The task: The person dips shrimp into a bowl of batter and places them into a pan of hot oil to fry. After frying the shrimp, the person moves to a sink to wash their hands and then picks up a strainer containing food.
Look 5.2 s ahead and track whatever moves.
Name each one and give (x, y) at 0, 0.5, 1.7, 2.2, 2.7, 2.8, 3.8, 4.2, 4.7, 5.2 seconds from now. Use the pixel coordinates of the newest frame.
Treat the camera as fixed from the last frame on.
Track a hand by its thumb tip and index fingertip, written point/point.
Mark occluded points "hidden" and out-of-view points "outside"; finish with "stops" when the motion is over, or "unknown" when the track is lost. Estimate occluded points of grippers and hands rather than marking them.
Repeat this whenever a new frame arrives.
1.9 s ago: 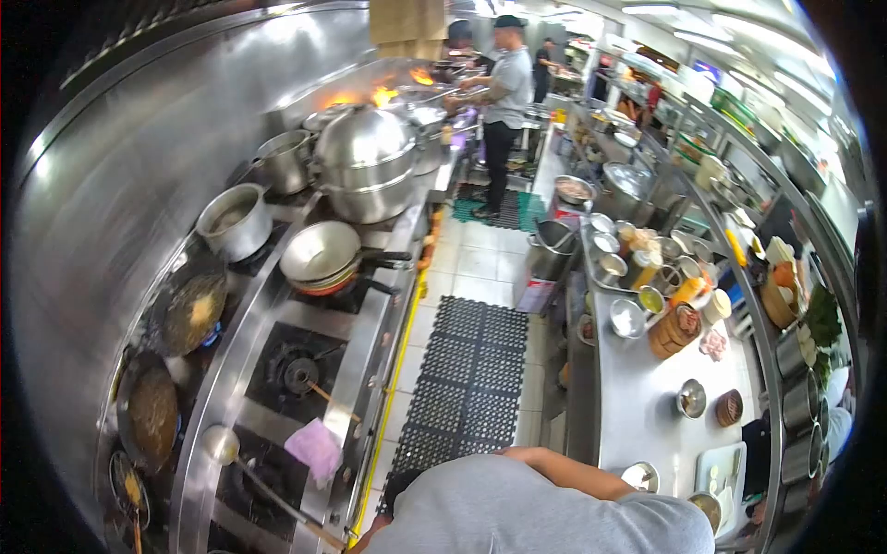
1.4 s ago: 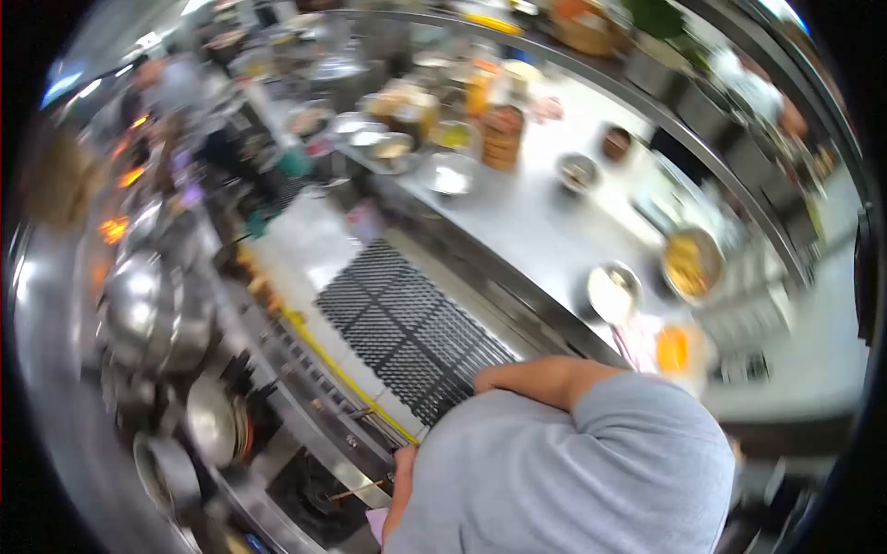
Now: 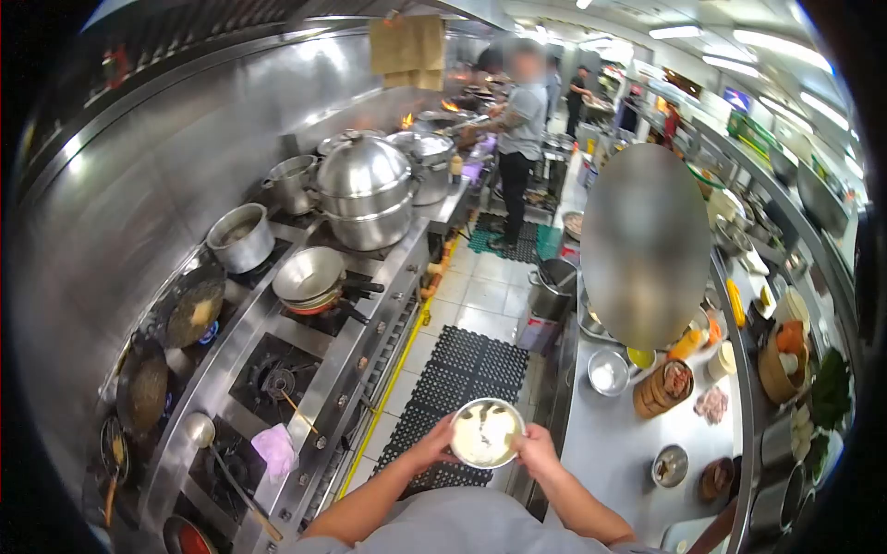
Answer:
metal bowl of batter: (486, 434) (421, 448) (265, 494) (254, 518) (233, 504) (228, 497) (190, 469) (187, 466) (178, 450) (175, 439)
long steel ladle with wooden grip: (230, 476) (216, 477) (210, 443) stops
battered shrimp: hidden hidden hidden hidden hidden hidden hidden (156, 472) (142, 452) (123, 432)
left hand: (455, 427)/(454, 417) (279, 503)/(265, 511) (240, 510)/(245, 498) (227, 532)/(234, 522) (207, 512)/(216, 507) (201, 506)/(212, 502) (168, 475)/(177, 472) (167, 478)/(177, 473) (156, 464)/(168, 461) (153, 454)/(163, 450)
right hand: (510, 441)/(512, 436) (446, 450)/(445, 443) (251, 464)/(256, 460) (245, 523)/(244, 519) (208, 500)/(206, 497) (193, 490)/(191, 486) (180, 475)/(182, 473) (159, 457)/(159, 457) (146, 438)/(143, 438) (126, 417)/(124, 417)

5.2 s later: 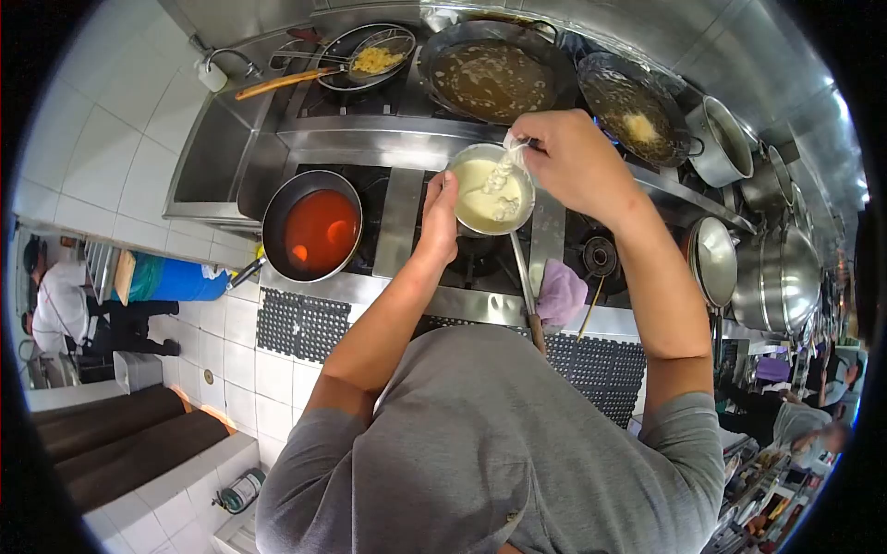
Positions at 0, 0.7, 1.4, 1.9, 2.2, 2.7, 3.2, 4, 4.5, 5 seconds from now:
metal bowl of batter: (489, 190) (501, 149) (493, 143) (460, 183) (459, 192) (456, 195) (460, 185) (500, 199) (491, 190) (495, 179)
battered shrimp: (500, 170) (510, 106) (512, 49) (491, 73) (484, 91) (482, 92) (468, 96) stops
battered shrimp: hidden hidden hidden hidden hidden hidden hidden hidden (479, 174) (485, 153)
left hand: (446, 173)/(455, 173) (456, 128)/(471, 137) (447, 123)/(457, 133) (416, 170)/(431, 174) (414, 178)/(429, 184) (411, 183)/(426, 186) (415, 171)/(427, 174) (465, 174)/(475, 176) (454, 167)/(466, 171) (454, 156)/(467, 160)
right hand: (528, 155)/(518, 142) (540, 79)/(531, 67) (529, 24)/(522, 18) (506, 71)/(498, 67) (501, 107)/(496, 105) (506, 117)/(497, 120) (482, 138)/(478, 138) (507, 199)/(503, 193) (500, 175)/(498, 169) (502, 148)/(496, 140)

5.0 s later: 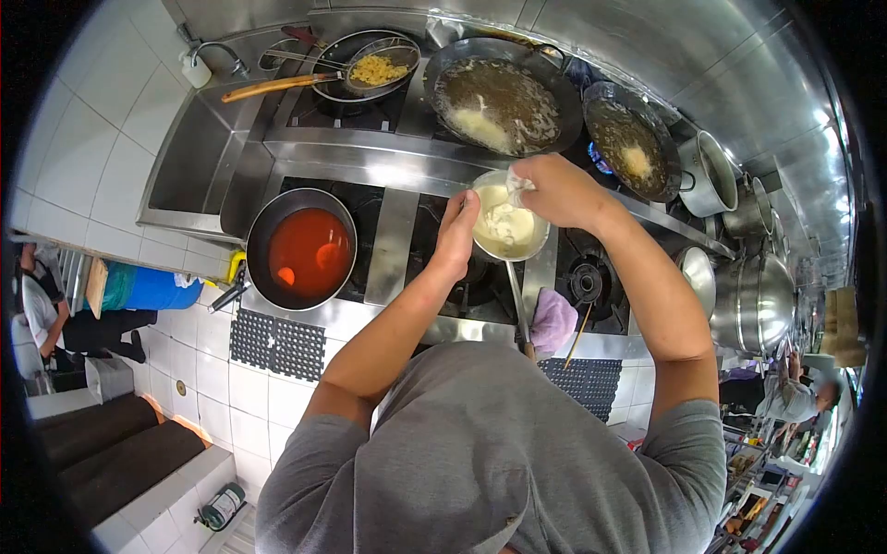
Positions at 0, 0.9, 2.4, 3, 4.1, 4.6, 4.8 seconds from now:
metal bowl of batter: (507, 217) (524, 189) (479, 221) (485, 226) (513, 230) (518, 218) (520, 217)
battered shrimp: (511, 198) (542, 157) (517, 134) (506, 128) stops
left hand: (469, 192)/(477, 193) (486, 160)/(496, 167) (431, 202)/(446, 201) (440, 209)/(452, 207) (481, 205)/(487, 205) (479, 192)/(489, 195) (481, 190)/(490, 192)
right hand: (528, 194)/(521, 184) (568, 136)/(561, 126) (538, 141)/(534, 141) (552, 151)/(544, 151) (517, 223)/(518, 216) (546, 202)/(543, 188) (540, 204)/(534, 192)

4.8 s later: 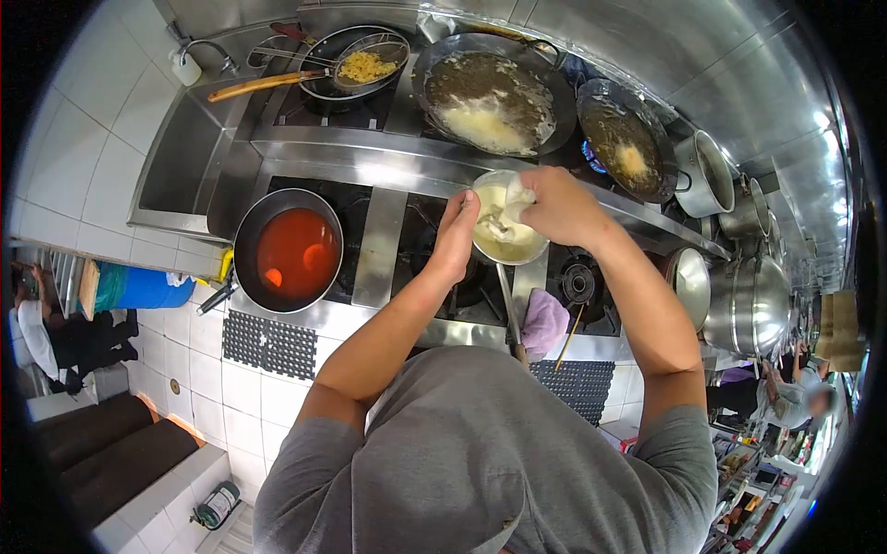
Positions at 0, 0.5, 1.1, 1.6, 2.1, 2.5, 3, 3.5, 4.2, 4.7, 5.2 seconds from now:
metal bowl of batter: (509, 219) (500, 216) (500, 215) (501, 220) (522, 184) (534, 157) (486, 198) (461, 231) (468, 241) (471, 232) (514, 234)
battered shrimp: (509, 212) (495, 209) (503, 210) (503, 209) (544, 155) (560, 84) (513, 79) (533, 124) stops
left hand: (468, 191)/(479, 193) (462, 191)/(472, 190) (460, 193)/(469, 192) (463, 196)/(472, 195) (478, 156)/(494, 162) (489, 132)/(505, 138) (434, 178)/(450, 179) (409, 215)/(428, 214) (417, 223)/(433, 222) (423, 216)/(438, 213) (476, 211)/(490, 208)
right hand: (528, 207)/(522, 195) (516, 210)/(507, 199) (533, 208)/(524, 194) (528, 204)/(515, 189) (578, 124)/(568, 116) (593, 50)/(585, 43) (531, 66)/(523, 62) (549, 121)/(545, 120) (564, 138)/(560, 138) (565, 132)/(560, 131) (509, 245)/(508, 237)

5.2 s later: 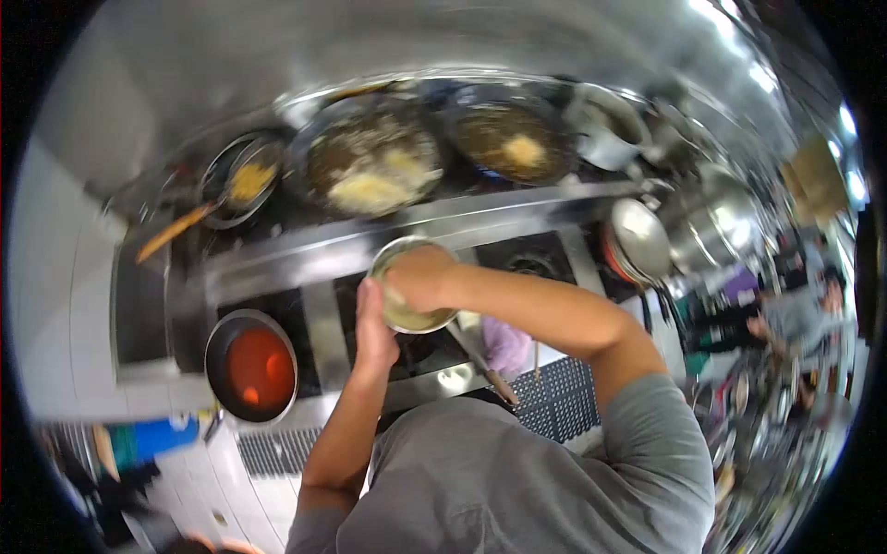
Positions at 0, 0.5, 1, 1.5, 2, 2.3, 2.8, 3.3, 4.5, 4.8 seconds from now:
metal bowl of batter: (413, 285) (479, 304) (481, 311) (457, 283) (431, 216) (405, 172) (365, 154) (331, 156) (267, 314) (268, 325)
battered shrimp: hidden hidden hidden (458, 271) (442, 182) (408, 122) (361, 145) (333, 63) (326, 164) hidden
left hand: (367, 282)/(385, 270) (439, 285)/(464, 289) (444, 286)/(467, 286) (405, 267)/(428, 263) (374, 209)/(407, 204) (348, 168)/(381, 162) (309, 154)/(335, 151) (278, 160)/(307, 157) (222, 340)/(247, 314) (226, 353)/(248, 325)
right hand: (411, 297)/(409, 290) (466, 322)/(466, 314) (507, 309)/(502, 300) (482, 265)/(467, 254) (451, 150)/(441, 144) (411, 78)/(406, 75) (353, 123)/(348, 121) (323, 14)/(324, 16) (314, 155)/(320, 151) (314, 173)/(320, 170)

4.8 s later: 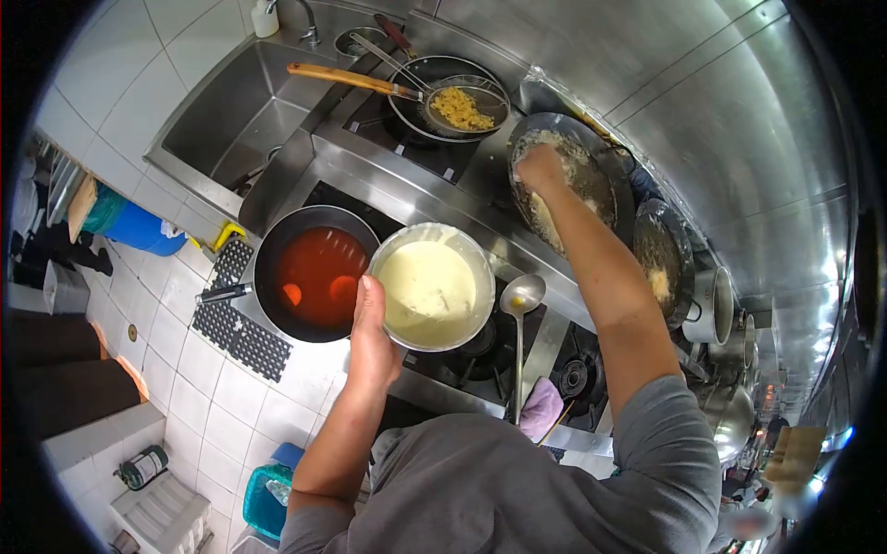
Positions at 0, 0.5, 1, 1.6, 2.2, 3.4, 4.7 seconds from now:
metal bowl of batter: (431, 287) (420, 292) (458, 294) (553, 335) (586, 335) (632, 300) (637, 265)
battered shrimp: hidden hidden hidden hidden (587, 350) (630, 284) (697, 251)
left hand: (358, 278)/(396, 262) (347, 287)/(384, 270) (396, 276)/(415, 262) (527, 304)/(531, 299) (573, 299)/(568, 299) (623, 260)/(618, 259) (620, 226)/(626, 236)
right hand: (526, 163)/(530, 163) (522, 176)/(525, 180) (533, 210)/(525, 203) (550, 352)/(541, 341) (603, 350)/(594, 339) (646, 296)/(645, 277) (718, 241)/(713, 233)

